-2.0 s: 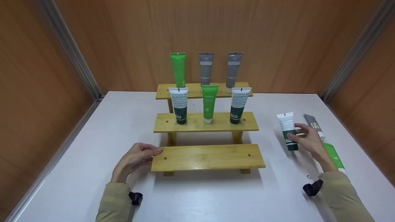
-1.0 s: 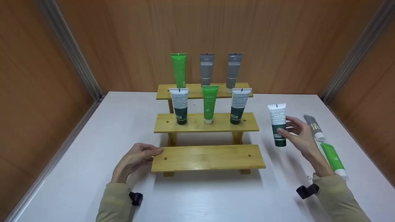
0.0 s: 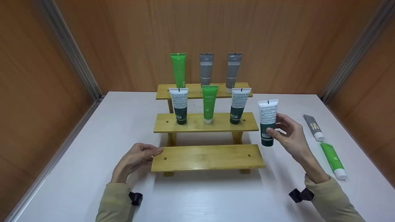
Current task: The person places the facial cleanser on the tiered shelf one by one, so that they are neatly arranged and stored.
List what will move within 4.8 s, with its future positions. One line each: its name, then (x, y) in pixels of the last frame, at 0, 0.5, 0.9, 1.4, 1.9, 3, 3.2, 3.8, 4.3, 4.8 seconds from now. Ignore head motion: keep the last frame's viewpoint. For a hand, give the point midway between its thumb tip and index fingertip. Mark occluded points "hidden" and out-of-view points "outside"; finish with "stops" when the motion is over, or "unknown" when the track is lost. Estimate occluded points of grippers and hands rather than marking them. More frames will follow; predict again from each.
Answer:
white and dark green cleanser tube: (268, 122) (250, 126) (233, 130) (212, 136) (193, 138) (177, 139) stops
right hand: (266, 121) (248, 126) (230, 130) (209, 136) (191, 137) (175, 139) (175, 139) (191, 141) (239, 139) (288, 129)

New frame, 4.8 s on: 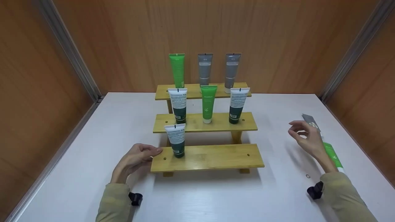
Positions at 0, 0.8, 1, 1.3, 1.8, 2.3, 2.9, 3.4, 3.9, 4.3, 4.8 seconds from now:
gray cleanser tube with white cap: (311, 123) (312, 126) (312, 126) (312, 125) (312, 126) (307, 127) (296, 133) (293, 138) (289, 137) (289, 132) (285, 127)
right hand: (287, 128) (308, 130) (309, 131) (309, 133) (306, 133) (306, 133) (302, 133) (296, 136) (291, 139) (291, 134) (285, 130)

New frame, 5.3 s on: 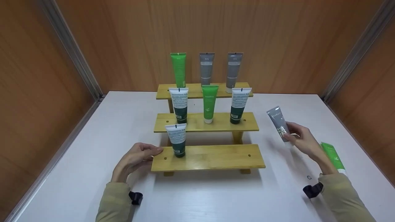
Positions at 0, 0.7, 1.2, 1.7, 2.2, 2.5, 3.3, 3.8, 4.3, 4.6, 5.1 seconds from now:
gray cleanser tube with white cap: (280, 124) (275, 127) (266, 129) (258, 131) (252, 133) (250, 135) (244, 139) (241, 140) (230, 140) (223, 140) (214, 140)
right hand: (280, 129) (272, 130) (262, 132) (255, 135) (249, 137) (247, 138) (241, 142) (237, 143) (225, 142) (218, 141) (209, 140)

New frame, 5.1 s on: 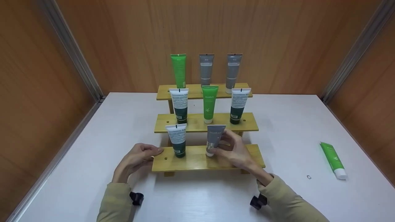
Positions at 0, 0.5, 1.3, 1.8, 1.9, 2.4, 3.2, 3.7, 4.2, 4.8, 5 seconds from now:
right hand: (209, 140) (207, 141) (212, 141) (239, 140) (242, 140) (253, 138) (289, 136) (307, 144) (321, 151) stops

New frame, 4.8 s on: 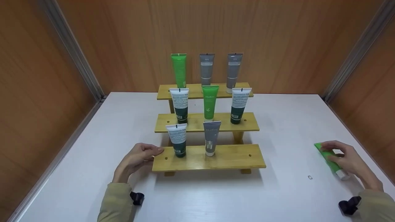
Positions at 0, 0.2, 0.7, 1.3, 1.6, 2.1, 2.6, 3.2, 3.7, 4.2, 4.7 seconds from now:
bright green cleanser tube with white cap: (331, 160) (330, 161) (326, 159) (325, 157) (324, 156) (320, 154) (318, 152) (311, 149) (306, 147) (298, 145) (293, 144)
right hand: (321, 152) (321, 151) (318, 154) (316, 151) (316, 150) (312, 147) (310, 145) (304, 142) (299, 139) (293, 138) (286, 137)

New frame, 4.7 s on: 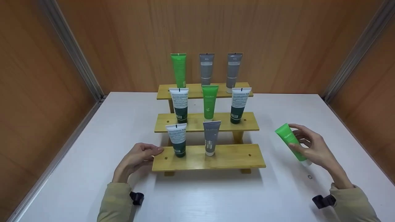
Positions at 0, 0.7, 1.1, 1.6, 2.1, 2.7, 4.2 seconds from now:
bright green cleanser tube with white cap: (293, 144) (283, 143) (280, 142) (277, 142) (274, 141) (269, 140) (244, 139)
right hand: (286, 136) (276, 136) (273, 135) (270, 134) (268, 133) (265, 133) (240, 132)

